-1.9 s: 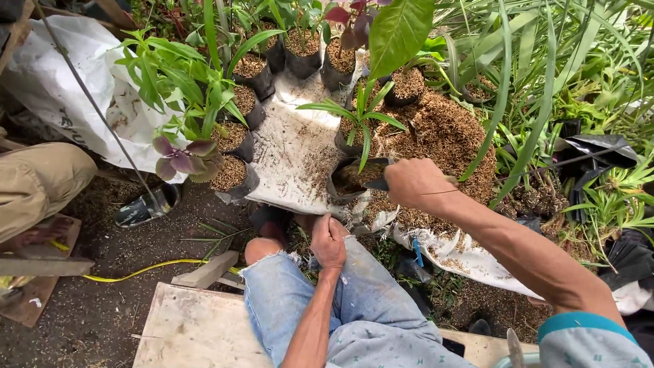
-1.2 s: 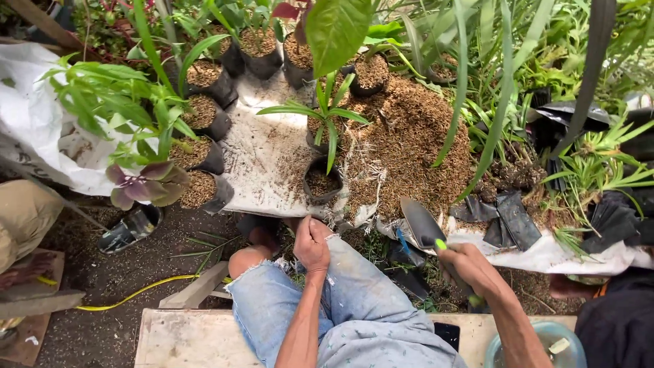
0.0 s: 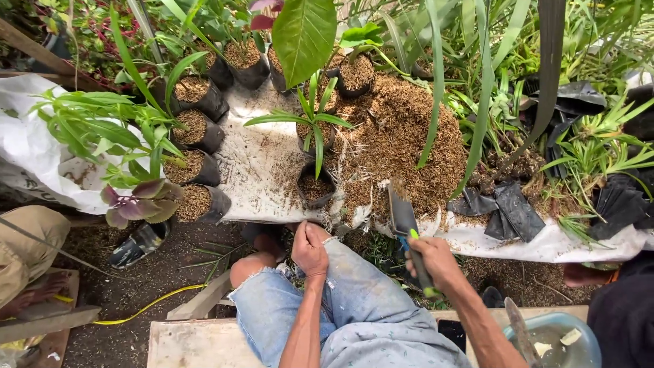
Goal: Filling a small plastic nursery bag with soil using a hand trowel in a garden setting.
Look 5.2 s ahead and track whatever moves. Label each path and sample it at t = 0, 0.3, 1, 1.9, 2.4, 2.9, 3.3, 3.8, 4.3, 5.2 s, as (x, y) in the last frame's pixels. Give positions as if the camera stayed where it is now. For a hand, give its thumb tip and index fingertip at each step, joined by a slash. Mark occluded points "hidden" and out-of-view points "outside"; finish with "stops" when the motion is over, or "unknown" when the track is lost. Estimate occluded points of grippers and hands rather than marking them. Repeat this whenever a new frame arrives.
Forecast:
black hand trowel with grey and green handle: (412, 235) (407, 219) (399, 201) (360, 177) (360, 151) (333, 155) (331, 163) (316, 163) (327, 163) (335, 162)
left hand: (308, 227)/(307, 220) (308, 227)/(307, 221) (308, 228)/(307, 221) (310, 228)/(309, 221) (310, 228)/(308, 221) (307, 228)/(306, 220) (307, 228)/(307, 221) (302, 206)/(293, 198) (303, 170)/(303, 179) (300, 172)/(295, 159)
right hand: (412, 241)/(407, 255) (403, 225)/(401, 238) (395, 212)/(393, 221) (376, 201)/(384, 191) (325, 186)/(330, 168) (303, 178)/(306, 170) (317, 186)/(317, 176) (307, 179)/(308, 170) (315, 185)/(316, 175) (322, 176)/(323, 166)

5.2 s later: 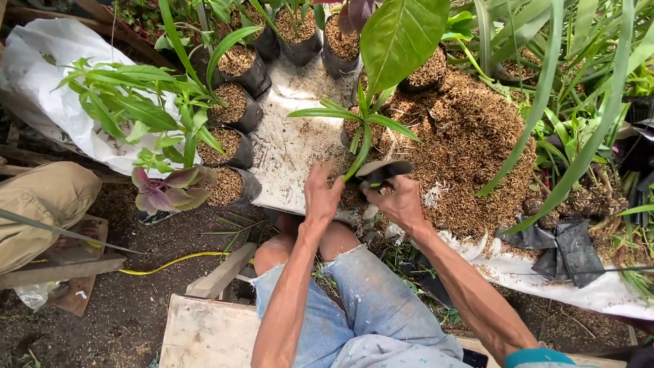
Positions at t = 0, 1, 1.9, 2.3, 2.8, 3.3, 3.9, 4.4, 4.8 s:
black hand trowel with grey and green handle: (381, 174) (370, 168) (370, 172) (361, 179) (380, 168) (370, 189) (366, 176) (411, 182) (415, 185)
left hand: (340, 176)/(336, 160) (335, 194)/(329, 175) (341, 172)/(343, 169) (336, 171)/(340, 169) (337, 173)/(340, 169) (336, 186)/(333, 167) (330, 188)/(333, 172) (341, 178)/(341, 172) (337, 181)/(339, 174)
right hand: (365, 187)/(367, 175) (348, 181)/(352, 175) (364, 188)/(364, 174) (345, 194)/(347, 180) (363, 179)/(367, 171) (353, 208)/(352, 194) (354, 186)/(357, 174) (414, 202)/(403, 199) (414, 198)/(402, 204)

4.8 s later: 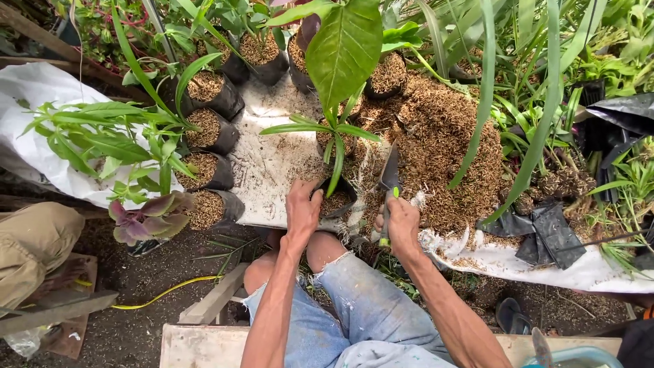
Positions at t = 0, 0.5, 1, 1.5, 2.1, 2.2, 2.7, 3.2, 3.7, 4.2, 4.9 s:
black hand trowel with grey and green handle: (391, 186) (391, 177) (399, 201) (362, 194) (391, 175) (408, 170) (370, 177) (354, 184) (356, 176) (346, 181) (356, 183)
right hand: (391, 198)/(381, 206) (388, 196)/(384, 196) (413, 219)/(410, 214) (389, 206)/(389, 209) (392, 219)/(388, 207) (372, 213)/(371, 199) (337, 194)/(340, 186) (328, 208)/(334, 195) (334, 194)/(337, 179) (320, 197)/(334, 186) (330, 205)/(334, 186)

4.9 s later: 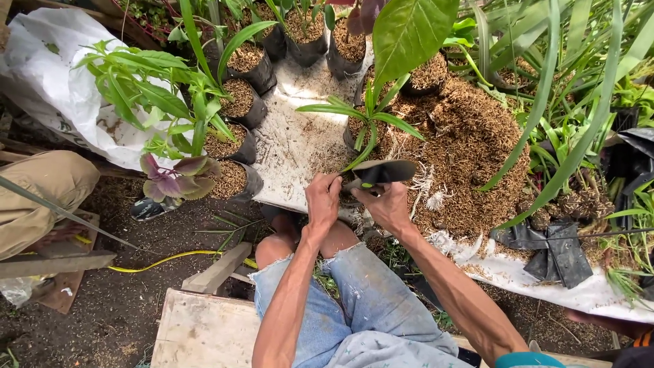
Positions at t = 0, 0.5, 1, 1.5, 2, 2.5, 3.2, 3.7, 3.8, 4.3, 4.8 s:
black hand trowel with grey and green handle: (380, 175) (370, 167) (373, 164) (420, 161) (416, 170) stops
green seedling with long narrow leaves: hidden hidden hidden hidden hidden hidden (469, 257) (369, 261) (370, 262) (359, 278) (331, 261)
left hand: (335, 179)/(341, 177) (338, 178)/(341, 177) (336, 177)/(341, 178) (325, 201)/(321, 193) (343, 239)/(340, 226) (342, 238)/(338, 225) (343, 238)/(340, 228) (359, 270)/(367, 257) (367, 289)/(364, 260) (368, 287)/(363, 265) (348, 284)/(337, 266)
right hand: (353, 193)/(360, 174) (354, 179)/(361, 161) (350, 182)/(359, 164) (400, 189)/(405, 180) (526, 200)/(517, 206) (568, 190)/(558, 201) (452, 279)/(450, 277) (367, 279)/(373, 282) (366, 282)/(366, 283) (361, 299)/(356, 289) (391, 305)/(391, 303)

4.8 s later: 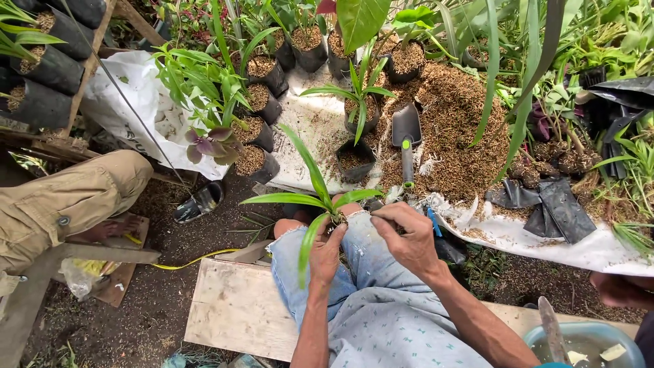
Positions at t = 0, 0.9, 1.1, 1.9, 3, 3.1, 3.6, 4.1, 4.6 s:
black hand trowel with grey and green handle: (407, 141) (407, 141) (407, 141) (407, 141) (404, 134) (398, 133) (399, 131) (389, 120) (400, 129)
green seedling with long narrow leaves: (331, 210) (332, 149) (339, 145) (346, 152) stops
left hand: (347, 228)/(337, 215) (342, 151)/(336, 147) (351, 154)/(335, 150) (352, 151)/(343, 146) (358, 156)/(350, 168) stops
right hand: (372, 218)/(371, 215) (382, 223)/(380, 210) (393, 232)/(390, 221) (392, 221)/(389, 212) (407, 158)/(412, 147) (403, 151)/(404, 143) (398, 147)/(396, 142) (389, 137)/(387, 131) (393, 152)/(408, 134)

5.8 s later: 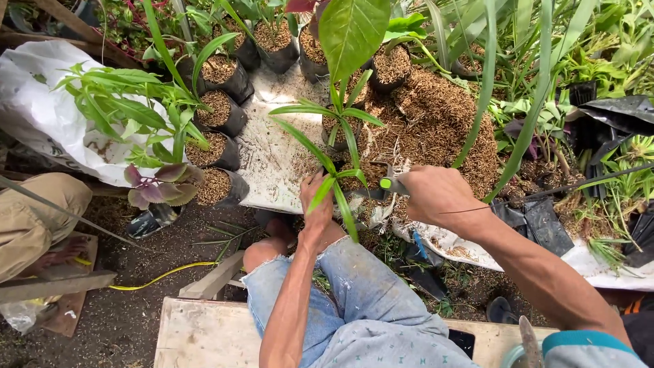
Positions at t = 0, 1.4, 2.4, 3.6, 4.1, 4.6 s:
black hand trowel with grey and green handle: (378, 181) (378, 154) (388, 165) (389, 167) (426, 171) (380, 161)
right hand: (416, 203)/(408, 198) (380, 169)/(379, 163) (386, 190)/(396, 173) (419, 199)/(419, 184) (371, 182)/(379, 169) (346, 173)/(353, 163)

